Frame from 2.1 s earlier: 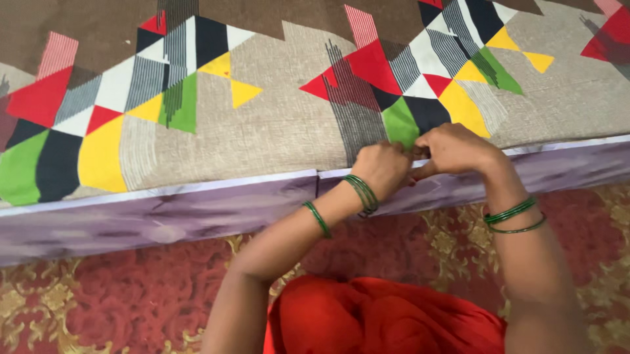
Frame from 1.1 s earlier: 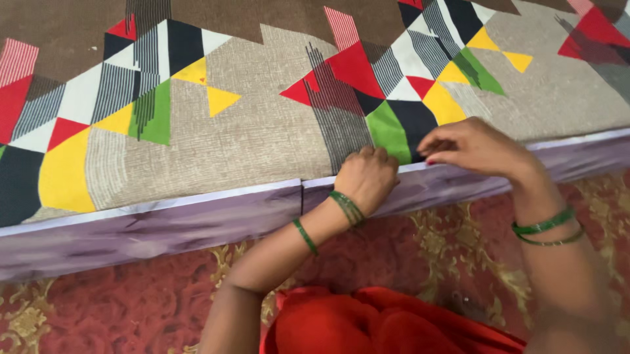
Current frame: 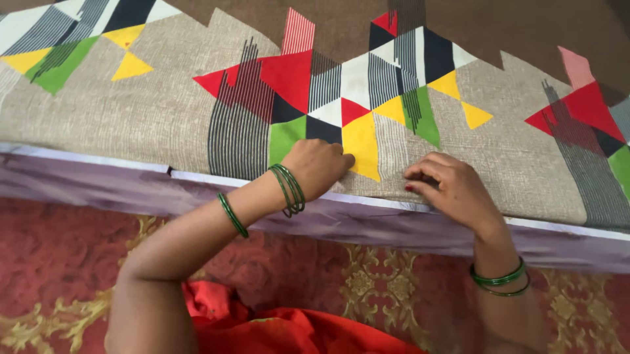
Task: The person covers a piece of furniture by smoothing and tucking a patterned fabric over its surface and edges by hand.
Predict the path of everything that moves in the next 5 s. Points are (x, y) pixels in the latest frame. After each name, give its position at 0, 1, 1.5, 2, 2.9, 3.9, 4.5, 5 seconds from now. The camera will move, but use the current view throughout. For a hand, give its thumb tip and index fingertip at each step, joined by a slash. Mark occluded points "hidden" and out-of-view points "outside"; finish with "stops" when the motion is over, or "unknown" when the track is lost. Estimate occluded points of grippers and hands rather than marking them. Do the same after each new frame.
geometric patterned bedsheet: (320, 96) (327, 108) (326, 113) (329, 112) (331, 113) (330, 116) (325, 110) (324, 107)
left hand: (338, 169)/(341, 165) (334, 166)/(330, 162) (351, 192)/(340, 175) (342, 184)/(339, 177) (356, 187)/(350, 179) (347, 180)/(347, 172) (330, 160)/(338, 153) (363, 202)/(357, 194)
right hand: (408, 187)/(409, 176) (408, 191)/(409, 185) (437, 198)/(436, 186) (442, 200)/(437, 190) (450, 228)/(452, 221) (434, 204)/(432, 198) (393, 198)/(390, 183) (397, 155)/(404, 142)

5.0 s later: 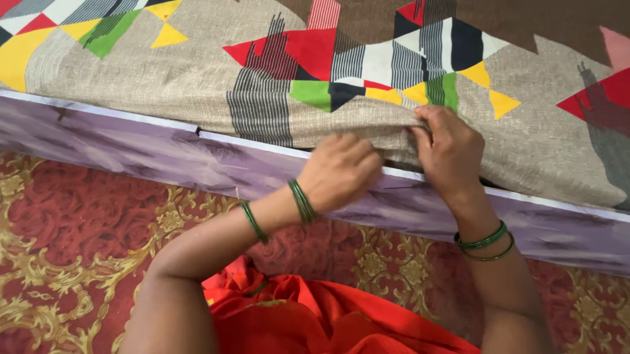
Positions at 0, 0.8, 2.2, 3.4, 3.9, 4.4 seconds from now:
geometric patterned bedsheet: (343, 77) (345, 80) (341, 82) (342, 84) (348, 88) (357, 101)
left hand: (375, 172)/(370, 165) (379, 174)/(373, 148) (333, 164)/(315, 144) (349, 155)/(329, 146) (401, 190)/(399, 168) (404, 186)/(394, 168)
right hand: (411, 127)/(419, 113) (410, 172)/(398, 157) (382, 191)/(388, 151) (410, 185)/(415, 169) (421, 186)/(446, 176) (422, 193)/(440, 180)

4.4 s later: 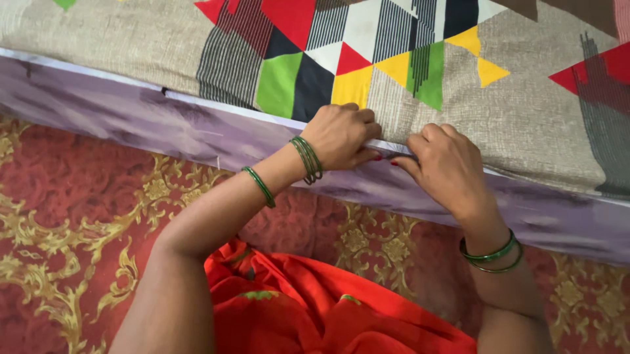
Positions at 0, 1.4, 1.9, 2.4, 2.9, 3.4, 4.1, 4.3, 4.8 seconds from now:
geometric patterned bedsheet: (330, 64) (331, 40) (343, 38) (395, 48) (487, 71) (500, 84) (503, 87) (503, 89) (503, 92)
left hand: (377, 157)/(368, 138) (405, 167)/(404, 154) (408, 160)/(407, 151) (464, 187)/(467, 161) (502, 187)/(484, 166) (514, 172)/(510, 165) (545, 179)/(540, 169) (563, 182)/(556, 175) (559, 182)/(562, 178)
right hand: (394, 164)/(414, 152) (451, 178)/(456, 160) (451, 178)/(455, 160) (495, 179)/(503, 159) (527, 191)/(534, 174) (599, 185)/(603, 181) (581, 186)/(583, 178) (590, 190)/(592, 186) (605, 198)/(607, 188)

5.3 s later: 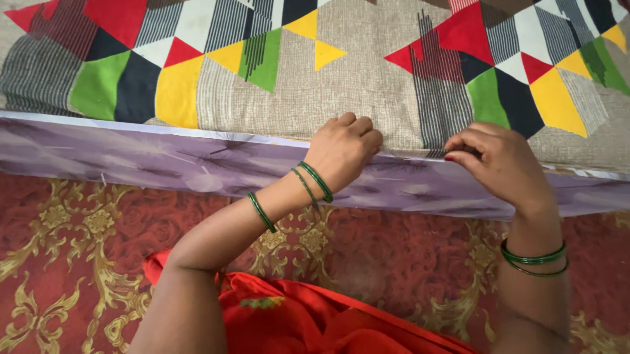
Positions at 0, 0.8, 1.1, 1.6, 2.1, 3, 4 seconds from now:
left hand: (374, 148)/(374, 145) (381, 143)/(369, 138) (369, 139)/(369, 139) (380, 143)/(371, 128) (381, 134)/(383, 106) (383, 107)/(371, 102) (381, 169)/(362, 146)
right hand: (447, 157)/(452, 148) (478, 150)/(468, 144) (459, 153)/(464, 136) (453, 131)/(463, 105) (473, 119)/(484, 113) (446, 162)/(448, 164) (437, 115)/(445, 95)

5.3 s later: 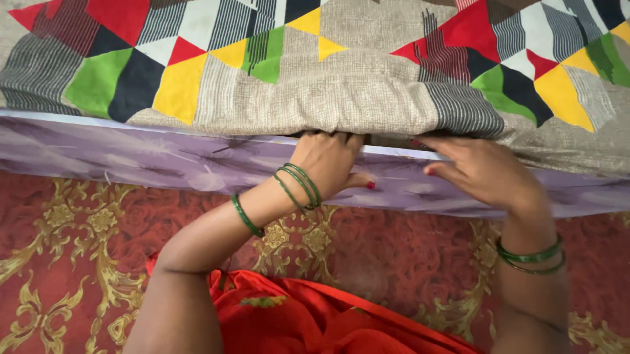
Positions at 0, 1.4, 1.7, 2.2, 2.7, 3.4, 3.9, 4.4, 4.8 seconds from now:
geometric patterned bedsheet: (321, 67) (324, 69) (324, 74) (327, 63) (322, 57) (331, 63) (359, 64) stops
left hand: (375, 182)/(354, 141) (317, 125)/(314, 78) (321, 126)/(317, 77) (376, 168)/(398, 120) (362, 174)/(394, 137) (454, 171)/(455, 143) (488, 153)/(470, 140) (469, 156)/(494, 113) (476, 128)/(489, 98)
right hand: (426, 170)/(426, 141) (398, 151)/(408, 147) (398, 151)/(410, 149) (415, 151)/(418, 144) (441, 149)/(454, 153) (459, 149)/(461, 147) (529, 154)/(529, 147) (530, 160)/(534, 160) (511, 156)/(516, 154)

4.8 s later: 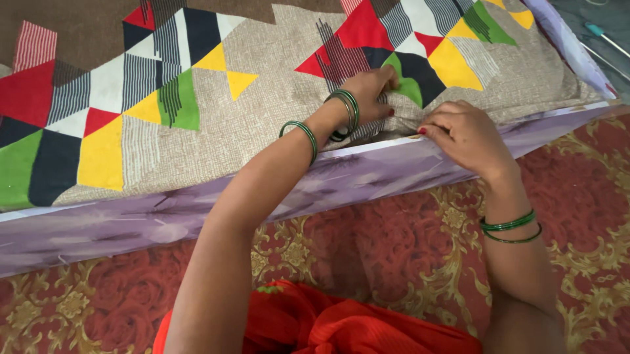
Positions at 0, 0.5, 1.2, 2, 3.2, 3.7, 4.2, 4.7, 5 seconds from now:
geometric patterned bedsheet: (271, 88) (270, 90) (231, 107) (186, 121) (147, 117) (156, 113) stops
left hand: (392, 112)/(393, 84) (391, 95)/(384, 78) (320, 169)/(324, 145) (212, 168)/(214, 135) (191, 192)/(168, 181) (163, 200)/(138, 185) (156, 209)/(138, 193) (116, 211)/(102, 193) (165, 198)/(152, 180)
right hand: (423, 130)/(428, 127) (408, 124)/(417, 120) (379, 132)/(390, 127) (294, 149)/(294, 129) (213, 189)/(216, 170) (212, 187)/(217, 170) (196, 195)/(197, 175) (194, 195)/(199, 175) (197, 196)/(192, 173)

